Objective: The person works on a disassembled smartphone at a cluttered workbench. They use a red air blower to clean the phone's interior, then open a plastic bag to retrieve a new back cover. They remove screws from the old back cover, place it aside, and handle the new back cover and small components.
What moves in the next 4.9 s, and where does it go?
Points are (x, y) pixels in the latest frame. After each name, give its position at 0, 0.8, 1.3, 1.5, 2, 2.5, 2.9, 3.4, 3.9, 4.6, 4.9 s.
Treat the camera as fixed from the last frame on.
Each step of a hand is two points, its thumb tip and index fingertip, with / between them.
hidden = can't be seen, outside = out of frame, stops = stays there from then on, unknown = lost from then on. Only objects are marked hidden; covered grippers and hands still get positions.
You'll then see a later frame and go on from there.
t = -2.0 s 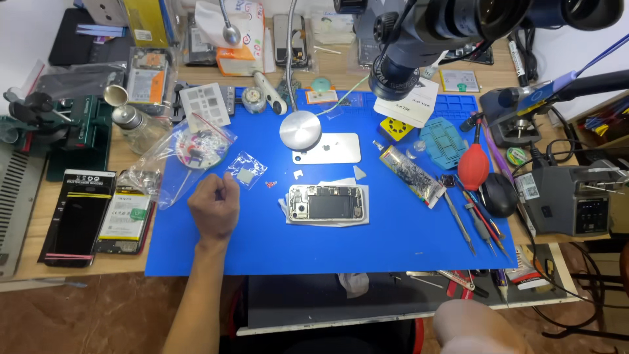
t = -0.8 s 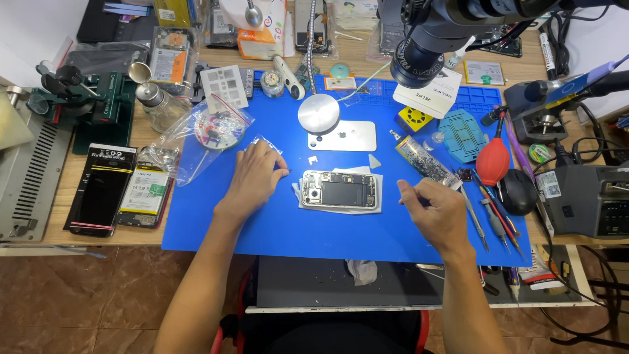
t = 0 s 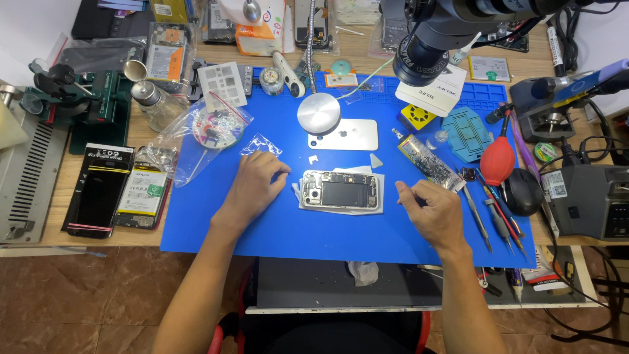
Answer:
white tissue sheet: (341, 210) (341, 210) (341, 210) (341, 210) (341, 210) (341, 210) (341, 210) (341, 210) (308, 193) (306, 202) (293, 199)
left hand: (284, 175)/(288, 172) (286, 168)/(289, 167) (282, 168)/(287, 149) (286, 169)/(290, 152) (294, 173)/(287, 159) (245, 157)/(247, 148) (319, 213)/(312, 166) (319, 211)/(319, 162) (301, 188)/(297, 168) (306, 195)/(305, 194) (294, 192)/(292, 184)
right hand: (395, 182)/(403, 209) (390, 180)/(401, 207) (388, 181)/(400, 207) (389, 182)/(401, 207) (389, 181)/(401, 207) (384, 200)/(391, 175) (371, 217)/(379, 167) (371, 214)/(378, 167) (376, 215)/(382, 166) (359, 213)/(358, 171) (353, 208)/(351, 172)

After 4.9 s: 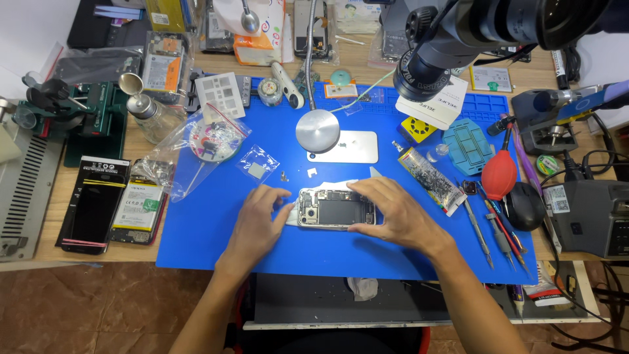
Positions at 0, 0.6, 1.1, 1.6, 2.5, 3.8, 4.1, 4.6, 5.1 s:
white phone back cover: (342, 147) (342, 146) (357, 117) (333, 147) (343, 138) (328, 149) (342, 138) (336, 147) (333, 147)
left hand: (291, 205)/(290, 197) (277, 162)/(276, 149) (252, 148)/(255, 135) (251, 147)/(256, 137) (240, 144)/(249, 131) (287, 147)/(287, 128) (295, 142)/(292, 132) (301, 167)/(296, 138) (302, 159)/(299, 131)
right hand: (351, 222)/(349, 185) (356, 164)/(353, 128) (370, 143)/(373, 112) (345, 165)/(345, 142) (342, 142)/(341, 140) (354, 146)/(351, 128) (358, 143)/(360, 134) (361, 152)/(362, 143) (346, 161)/(344, 129)

